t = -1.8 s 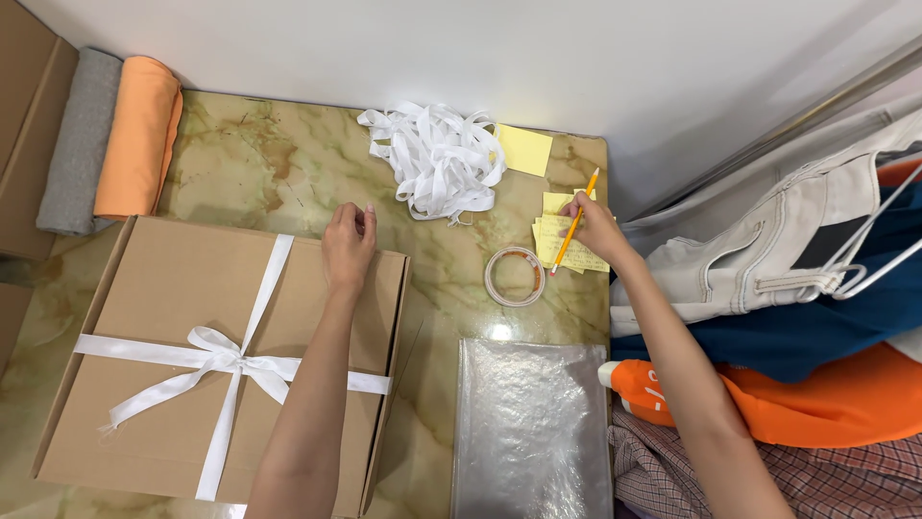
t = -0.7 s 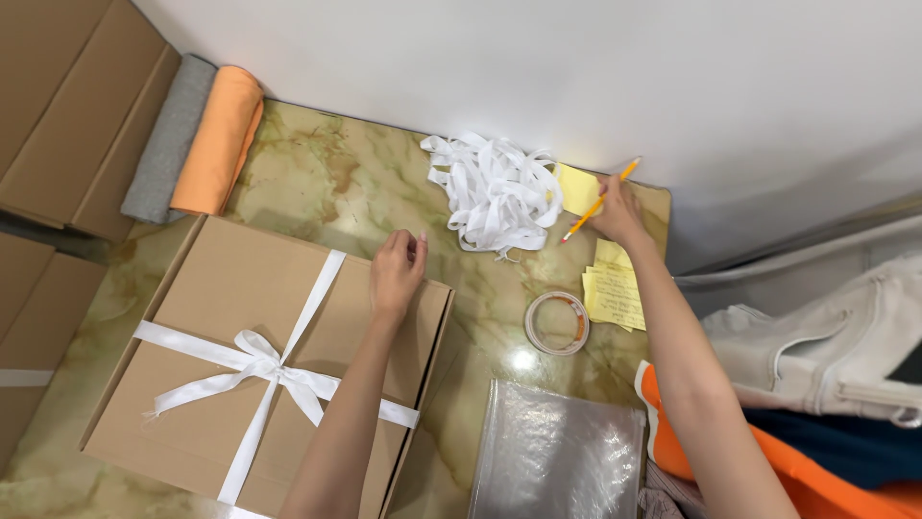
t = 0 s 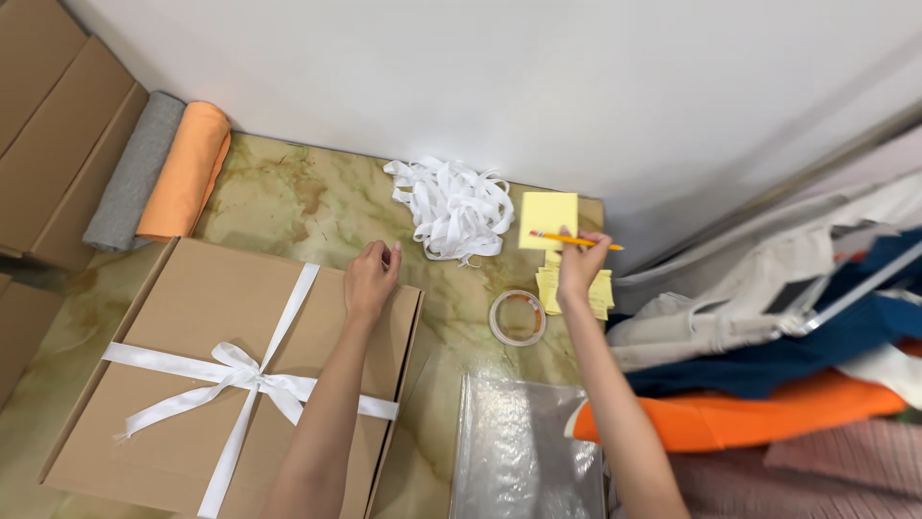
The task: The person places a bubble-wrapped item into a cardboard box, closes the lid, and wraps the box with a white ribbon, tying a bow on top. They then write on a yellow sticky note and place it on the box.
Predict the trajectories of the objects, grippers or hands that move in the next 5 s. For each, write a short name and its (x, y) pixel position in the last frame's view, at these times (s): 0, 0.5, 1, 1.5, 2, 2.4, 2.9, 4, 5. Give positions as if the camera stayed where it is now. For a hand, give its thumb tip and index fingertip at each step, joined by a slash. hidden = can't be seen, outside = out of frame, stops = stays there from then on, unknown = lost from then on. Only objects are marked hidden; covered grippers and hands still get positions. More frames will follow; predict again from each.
yellow pencil: (576, 241) (513, 319) (386, 338) (352, 348) (342, 358) (372, 355) (375, 330) (361, 329) (366, 331)
yellow sticky note: (549, 221) (466, 311) (352, 344) (316, 342) (330, 352) stops
cardboard box with white ribbon bow: (242, 378) (244, 386) (244, 406) stops
left hand: (396, 247)/(387, 265) (387, 308)/(367, 285) (305, 284)/(321, 279) (306, 326)/(310, 310) (311, 325)/(316, 320) (297, 327)/(287, 306) (310, 348)/(302, 302) stops
right hand: (564, 228)/(588, 236) (499, 303)/(521, 309) (369, 324)/(390, 324) (348, 303)/(345, 323) (341, 329)/(337, 292) (331, 304)/(332, 311) (322, 310)/(326, 325) (315, 315)/(316, 335) (323, 320)/(324, 335)

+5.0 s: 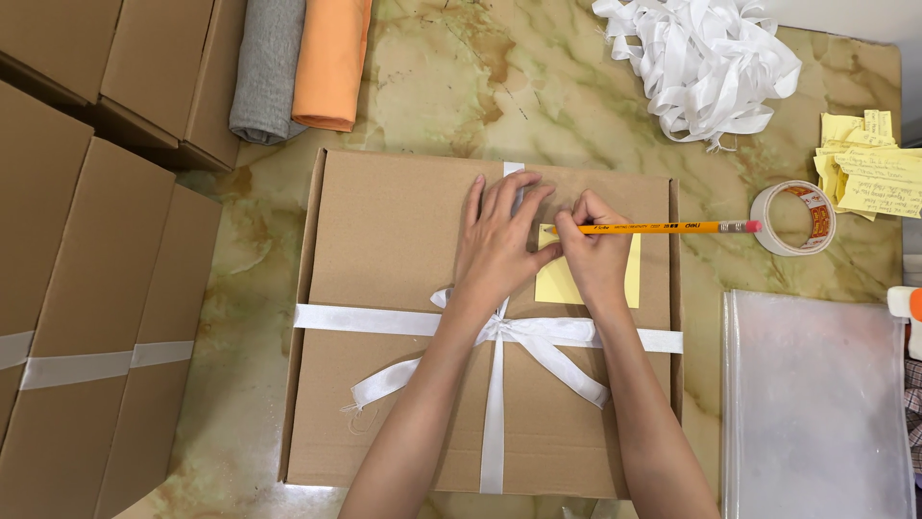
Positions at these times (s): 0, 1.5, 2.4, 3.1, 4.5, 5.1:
yellow pencil: (653, 228) (675, 225) (670, 227) (673, 230) (693, 233) (693, 234)
right hand: (568, 216)/(582, 236) (583, 217)/(590, 231) (581, 212)/(593, 235) (585, 217)/(595, 234) (600, 220)/(610, 238) (602, 222)/(611, 239)

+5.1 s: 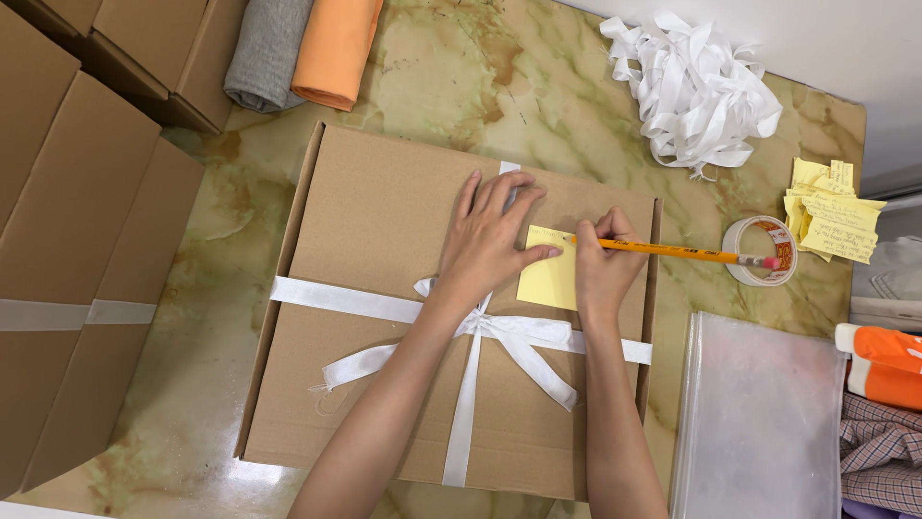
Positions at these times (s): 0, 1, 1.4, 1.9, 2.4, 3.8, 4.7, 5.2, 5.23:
yellow pencil: (671, 251) (679, 256) (684, 258) (681, 261) (688, 261) (700, 268) (705, 273) stops
right hand: (588, 230)/(594, 247) (593, 228)/(602, 250) (598, 233)/(607, 251) (599, 236)/(607, 252) (606, 237)/(611, 253) (613, 239)/(622, 255) (621, 240)/(627, 256) stops

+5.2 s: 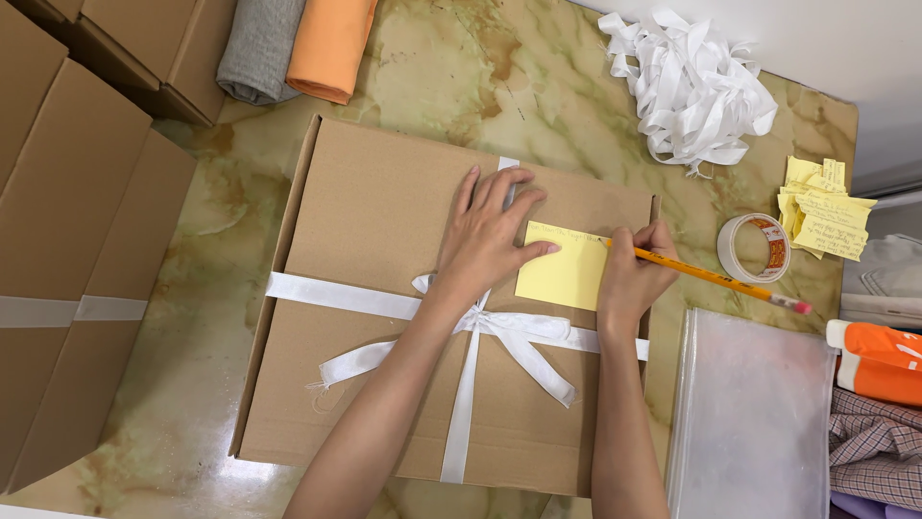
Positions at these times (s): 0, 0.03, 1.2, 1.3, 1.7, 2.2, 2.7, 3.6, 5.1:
yellow pencil: (706, 274) (706, 274) (650, 255) (645, 251) (641, 254) (640, 260) (653, 255) (659, 268) (659, 267)
left hand: (550, 251)/(541, 199) (550, 251)/(541, 199) (549, 251)/(542, 202) (547, 261)/(547, 209) (541, 260)/(546, 215) (542, 261)/(546, 214) (550, 265)/(547, 216) (551, 268)/(542, 230) (551, 264)/(539, 229)
right hand: (624, 239)/(629, 255) (624, 240)/(630, 255) (564, 227)/(573, 244) (556, 228)/(567, 246) (554, 230)/(563, 248) (557, 228)/(567, 250) (570, 230)/(581, 247) (571, 232)/(582, 256) (574, 236)/(583, 255)

